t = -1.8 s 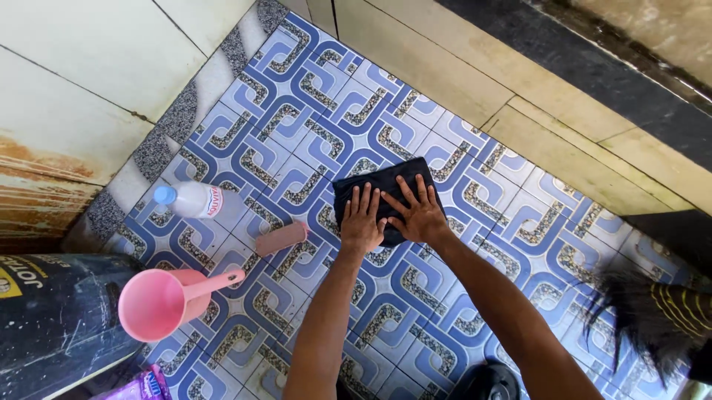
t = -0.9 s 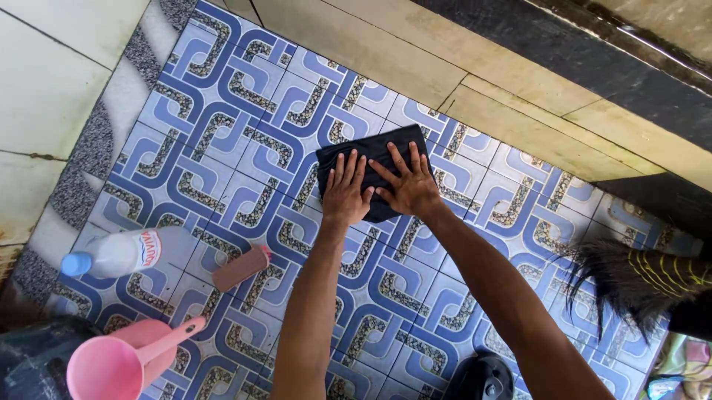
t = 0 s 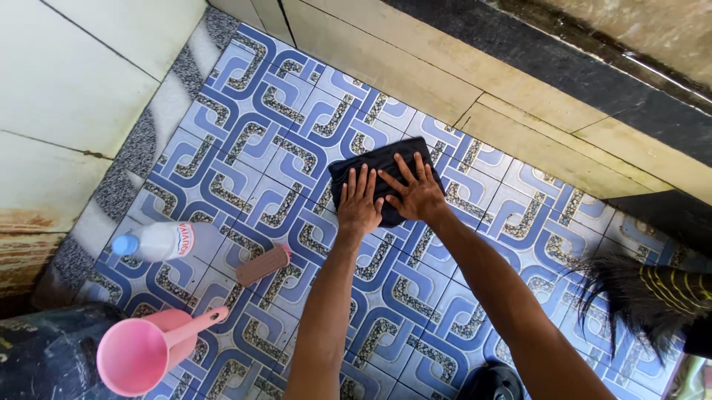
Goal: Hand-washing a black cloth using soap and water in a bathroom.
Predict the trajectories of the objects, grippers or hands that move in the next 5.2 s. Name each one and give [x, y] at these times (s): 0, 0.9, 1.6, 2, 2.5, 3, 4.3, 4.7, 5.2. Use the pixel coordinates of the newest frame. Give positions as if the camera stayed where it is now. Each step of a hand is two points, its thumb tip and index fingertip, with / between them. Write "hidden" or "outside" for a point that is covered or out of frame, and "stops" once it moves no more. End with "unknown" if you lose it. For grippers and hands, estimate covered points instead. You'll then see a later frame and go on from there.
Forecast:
black cloth: [385, 178] [359, 202] [301, 151] [289, 123] [307, 153] [347, 213] [299, 136] [325, 186] [356, 235]
left hand: [382, 197]/[372, 168] [354, 223]/[342, 190] [301, 171]/[285, 139] [291, 146]/[272, 116] [310, 174]/[290, 147] [350, 235]/[330, 206] [303, 158]/[282, 130] [330, 209]/[306, 180] [359, 256]/[338, 232]
right hand: [384, 199]/[380, 172] [359, 225]/[350, 194] [300, 169]/[293, 141] [289, 143]/[280, 115] [309, 172]/[298, 147] [354, 236]/[339, 208] [307, 158]/[292, 130] [336, 210]/[317, 182] [363, 253]/[348, 229]

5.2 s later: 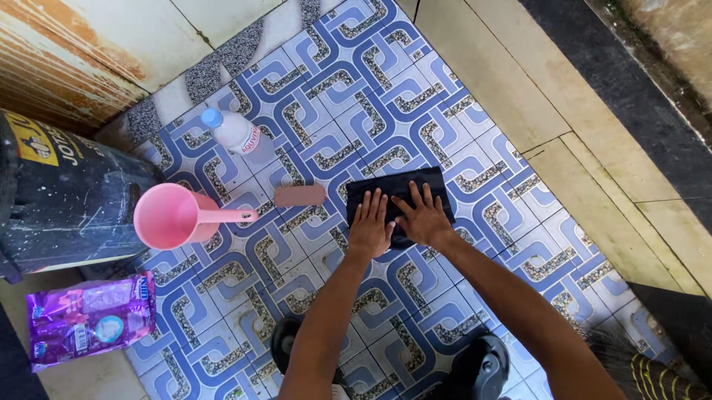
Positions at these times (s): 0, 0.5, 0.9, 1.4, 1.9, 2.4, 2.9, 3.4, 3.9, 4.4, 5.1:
black cloth: [398, 204] [386, 145] [376, 97] [378, 115] [399, 181] [437, 181] [443, 112] [437, 91] [426, 162] [418, 199] [418, 107]
left hand: [391, 224]/[383, 194] [378, 161]/[372, 130] [368, 116]/[363, 85] [371, 135]/[363, 103] [392, 207]/[385, 171] [424, 202]/[424, 167] [432, 132]/[429, 98] [429, 108]/[427, 74] [417, 186]/[413, 150] [409, 223]/[403, 186] [407, 130]/[404, 94]
right hand: [398, 221]/[394, 195] [386, 158]/[381, 135] [373, 107]/[370, 86] [376, 126]/[371, 105] [398, 199]/[392, 176] [437, 199]/[435, 173] [441, 123]/[440, 100] [434, 100]/[434, 78] [424, 176]/[422, 151] [417, 220]/[413, 188] [411, 121]/[413, 95]

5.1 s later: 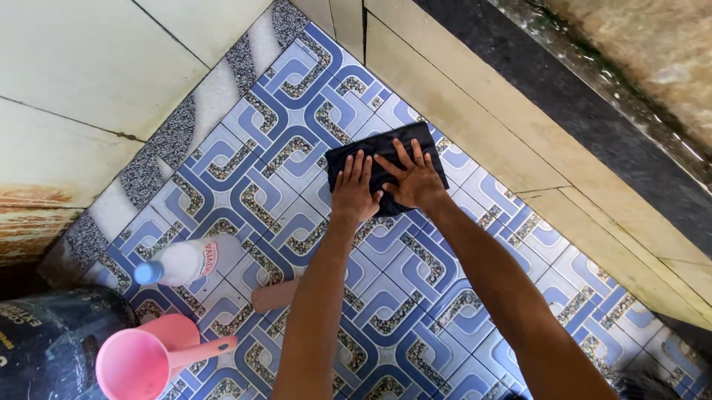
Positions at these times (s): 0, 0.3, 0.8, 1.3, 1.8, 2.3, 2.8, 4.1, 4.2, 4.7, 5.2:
black cloth: [386, 168] [377, 146] [385, 194] [407, 252] [478, 258] [432, 246] [369, 257] [355, 176] [361, 189] [386, 258] [392, 275]
left hand: [380, 193]/[368, 155] [373, 168]/[360, 132] [383, 223]/[368, 186] [408, 287]/[395, 250] [477, 288]/[475, 249] [428, 277]/[419, 240] [367, 290]/[348, 254] [351, 203]/[334, 169] [356, 217]/[339, 182] [382, 292]/[364, 258] [335, 310]/[321, 289]
right hand: [382, 187]/[377, 156] [372, 160]/[368, 132] [383, 217]/[377, 188] [411, 282]/[405, 251] [486, 287]/[489, 257] [437, 275]/[430, 245] [372, 290]/[361, 259] [355, 201]/[343, 170] [362, 215]/[350, 184] [391, 296]/[375, 263] [372, 287]/[367, 268]

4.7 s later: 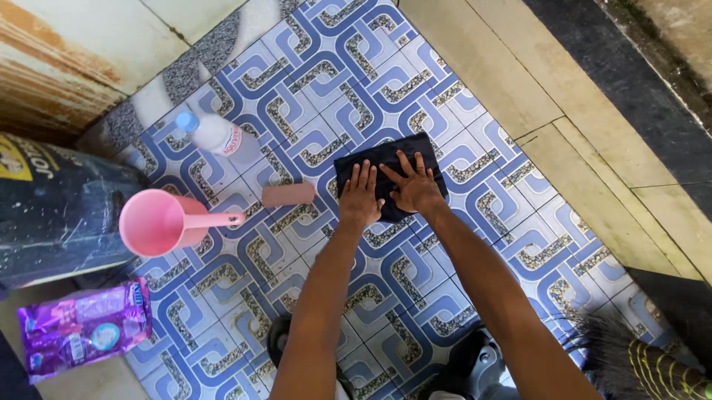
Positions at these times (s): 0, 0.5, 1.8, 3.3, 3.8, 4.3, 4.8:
black cloth: [389, 174] [396, 188] stops
pink plastic water dipper: [160, 222] [160, 222] [156, 235] [421, 27] [397, 17] [126, 32] outside
left hand: [382, 199]/[371, 164] [339, 195]/[329, 176] [141, 282]/[136, 279] [338, 131]/[325, 107] [294, 137]/[279, 115] [95, 163]/[55, 139] outside
right hand: [390, 198]/[380, 167] [374, 188]/[372, 175] [199, 254]/[197, 236] [447, 111]/[447, 92] [406, 109]/[415, 99] [205, 135]/[217, 131] outside

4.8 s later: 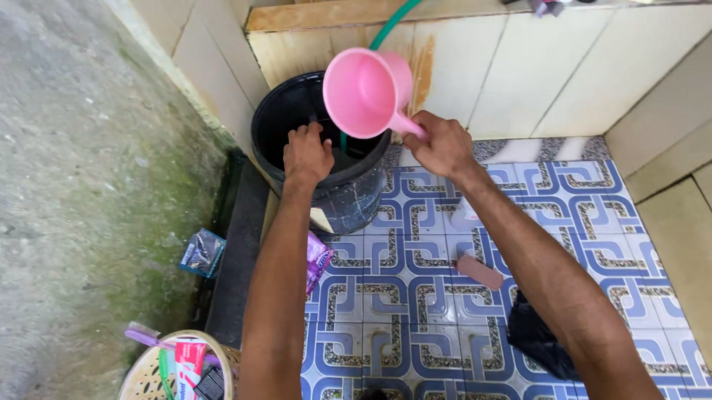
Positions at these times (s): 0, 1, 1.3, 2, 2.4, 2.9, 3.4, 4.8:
pink plastic water dipper: [366, 92] [321, 76] [383, 32] [679, 173] outside outside [687, 223] [404, 216]
left hand: [329, 140]/[321, 128] [302, 131]/[289, 122] [336, 108]/[325, 94] [601, 200]/[603, 173] [611, 244]/[620, 222] [572, 236]/[578, 215] [576, 230]/[579, 213] [398, 208]/[382, 205]
right hand: [408, 132]/[410, 130] [346, 95]/[355, 95] [417, 69]/[425, 80] outside outside outside outside [442, 225]/[445, 235]

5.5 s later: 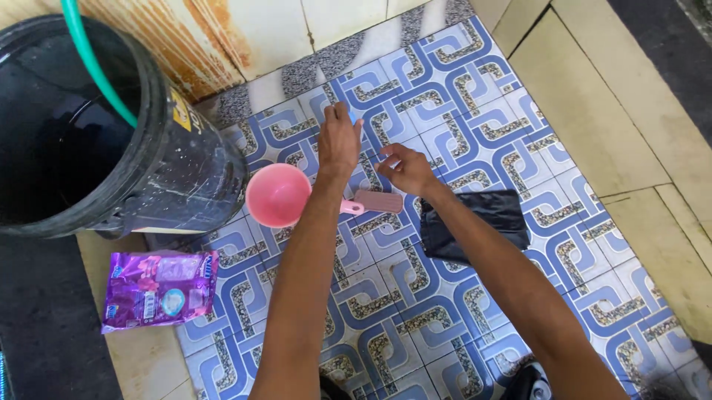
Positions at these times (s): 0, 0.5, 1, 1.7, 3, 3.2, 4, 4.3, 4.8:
plastic bottle with blue cap: [353, 120] [442, 73] [437, 113] [472, 150] [460, 146] [466, 153] [589, 137] [565, 134] [550, 159]
left hand: [364, 122]/[345, 108] [364, 71]/[371, 86] [386, 97]/[388, 106] [516, 122]/[482, 125] [520, 131]/[512, 108] [537, 144]/[532, 120] [656, 107]/[630, 88] [620, 90]/[585, 86] [583, 127]/[561, 119]
right hand: [377, 168]/[382, 155] [466, 123]/[512, 63] [547, 110]/[516, 113] [528, 174]/[489, 179] [466, 211]/[463, 171] [466, 214]/[466, 165] [612, 198]/[622, 141] [588, 184]/[609, 131] [573, 186]/[592, 142]

